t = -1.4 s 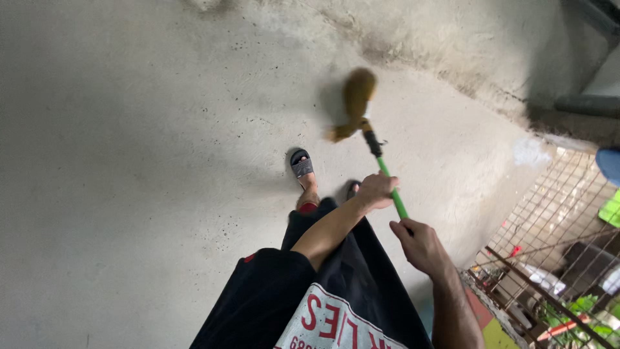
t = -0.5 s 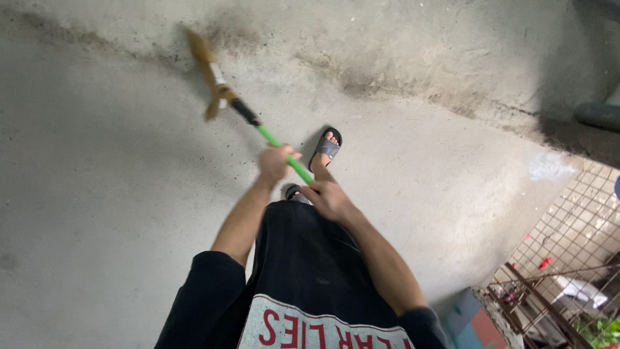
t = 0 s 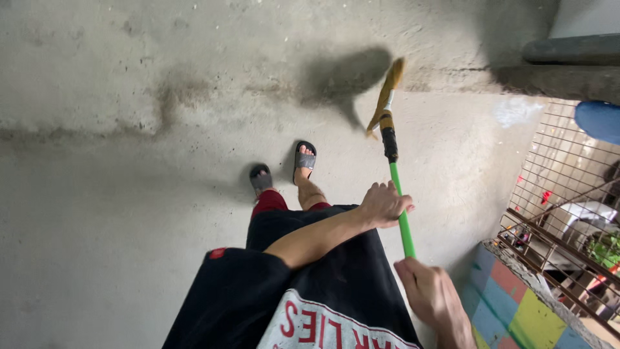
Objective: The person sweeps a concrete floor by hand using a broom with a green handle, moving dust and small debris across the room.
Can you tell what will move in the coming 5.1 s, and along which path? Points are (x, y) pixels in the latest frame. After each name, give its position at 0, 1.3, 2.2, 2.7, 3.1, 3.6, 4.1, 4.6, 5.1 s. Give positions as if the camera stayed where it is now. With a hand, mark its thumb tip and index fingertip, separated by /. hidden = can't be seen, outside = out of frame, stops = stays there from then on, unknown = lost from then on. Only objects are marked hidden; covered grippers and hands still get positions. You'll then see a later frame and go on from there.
green-handled grass broom: (392, 162) (267, 33) outside outside outside outside outside outside outside
left hand: (413, 209)/(401, 206) (296, 108)/(292, 112) outside outside outside outside outside outside outside
right hand: (397, 265)/(398, 268) (224, 152)/(240, 169) outside outside outside outside outside outside outside

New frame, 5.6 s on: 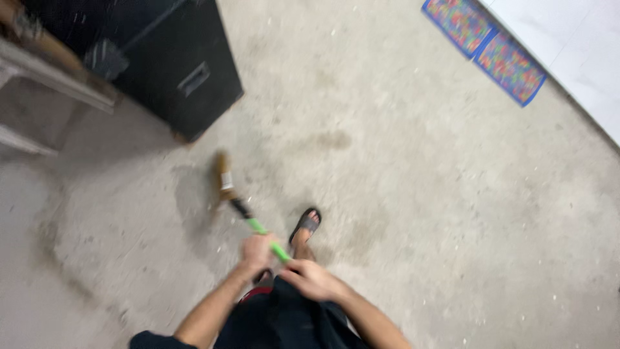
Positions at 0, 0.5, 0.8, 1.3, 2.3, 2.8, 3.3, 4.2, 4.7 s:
green-handled grass broom: (250, 219) (338, 190) (392, 179) (280, 73) outside (318, 15) outside outside outside
left hand: (276, 245)/(272, 246) (364, 221)/(350, 220) (393, 213)/(385, 210) (299, 112)/(293, 112) (299, 45)/(298, 42) (341, 52)/(337, 54) outside outside outside
right hand: (282, 275)/(286, 277) (363, 233)/(362, 239) (383, 213)/(383, 225) (302, 108)/(306, 121) (303, 18)/(301, 32) (355, 26)/(360, 36) outside outside outside

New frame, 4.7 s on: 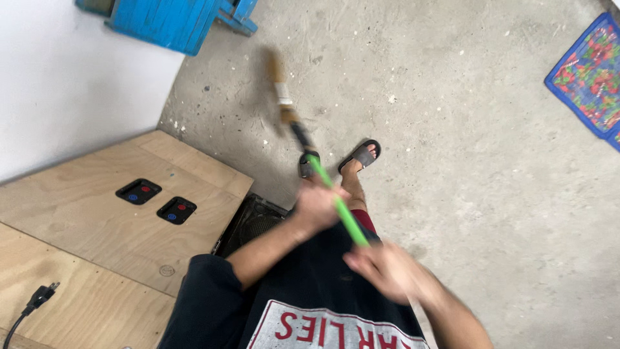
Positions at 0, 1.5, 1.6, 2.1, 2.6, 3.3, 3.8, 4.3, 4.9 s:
green-handled grass broom: (310, 155) (334, 7) (333, 8) (484, 83) outside outside outside (477, 115) (578, 7)
left hand: (347, 196)/(340, 199) (359, 67)/(353, 65) (355, 71)/(351, 70) (473, 141)/(461, 136) outside outside outside (431, 145)/(428, 136) (498, 47)/(496, 33)
right hand: (353, 264)/(365, 272) (381, 98)/(374, 95) (382, 90)/(376, 93) (479, 174)/(468, 173) outside outside outside (457, 140)/(434, 144) (566, 56)/(530, 66)

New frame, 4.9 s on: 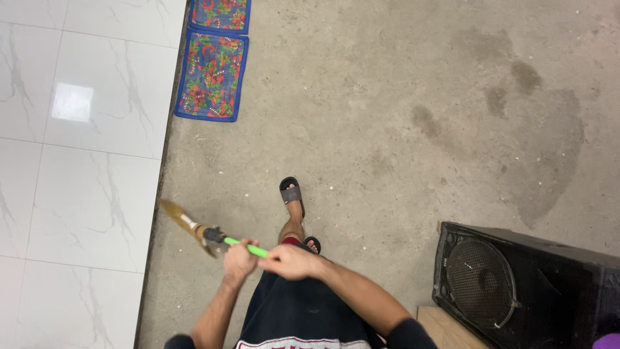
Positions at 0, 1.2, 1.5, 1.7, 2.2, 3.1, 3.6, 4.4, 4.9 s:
green-handled grass broom: (225, 239) (241, 152) (311, 84) (367, 25) outside outside outside outside outside
left hand: (258, 242)/(250, 243) (273, 168)/(268, 169) (343, 109)/(340, 109) (396, 60)/(392, 63) (341, 33)/(333, 42) outside outside outside outside
right hand: (262, 265)/(274, 271) (276, 146)/(288, 154) (359, 81)/(363, 93) (411, 29)/(420, 42) outside/(377, 11) outside outside outside outside

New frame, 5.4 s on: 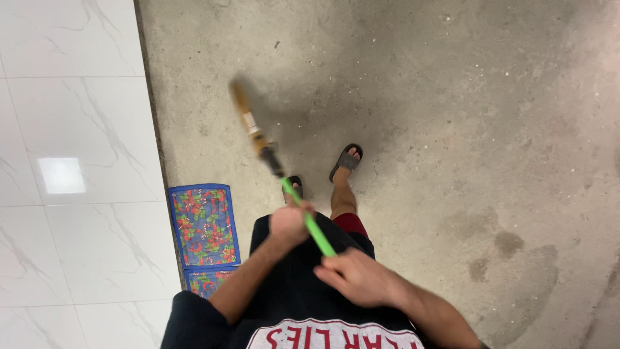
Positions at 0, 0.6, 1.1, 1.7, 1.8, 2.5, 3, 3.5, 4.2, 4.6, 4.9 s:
green-handled grass broom: (282, 177) (409, 93) (436, 37) outside outside outside outside outside outside outside outside
left hand: (313, 216)/(308, 217) (440, 136)/(432, 137) (449, 112)/(450, 101) (409, 35)/(413, 27) (459, 1)/(450, 7) outside outside outside outside outside outside
right hand: (322, 275)/(339, 283) (472, 146)/(474, 162) (501, 139)/(480, 120) (450, 0)/(444, 9) outside outside outside outside outside outside outside

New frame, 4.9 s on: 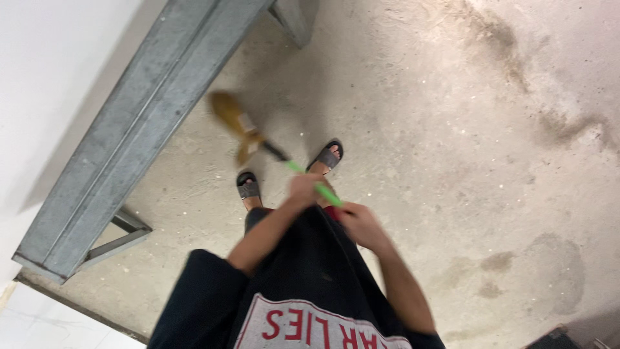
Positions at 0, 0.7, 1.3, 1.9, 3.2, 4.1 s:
green-handled grass broom: (289, 162) (277, 90) (344, 137) (405, 77) outside (549, 82)
left hand: (320, 189)/(321, 187) (314, 121)/(294, 117) (364, 197)/(357, 186) (418, 122)/(420, 116) outside (567, 153)/(549, 142)
right hand: (342, 214)/(338, 219) (341, 169)/(343, 178) (397, 253)/(394, 257) (482, 131)/(474, 136) outside (577, 210)/(579, 200)

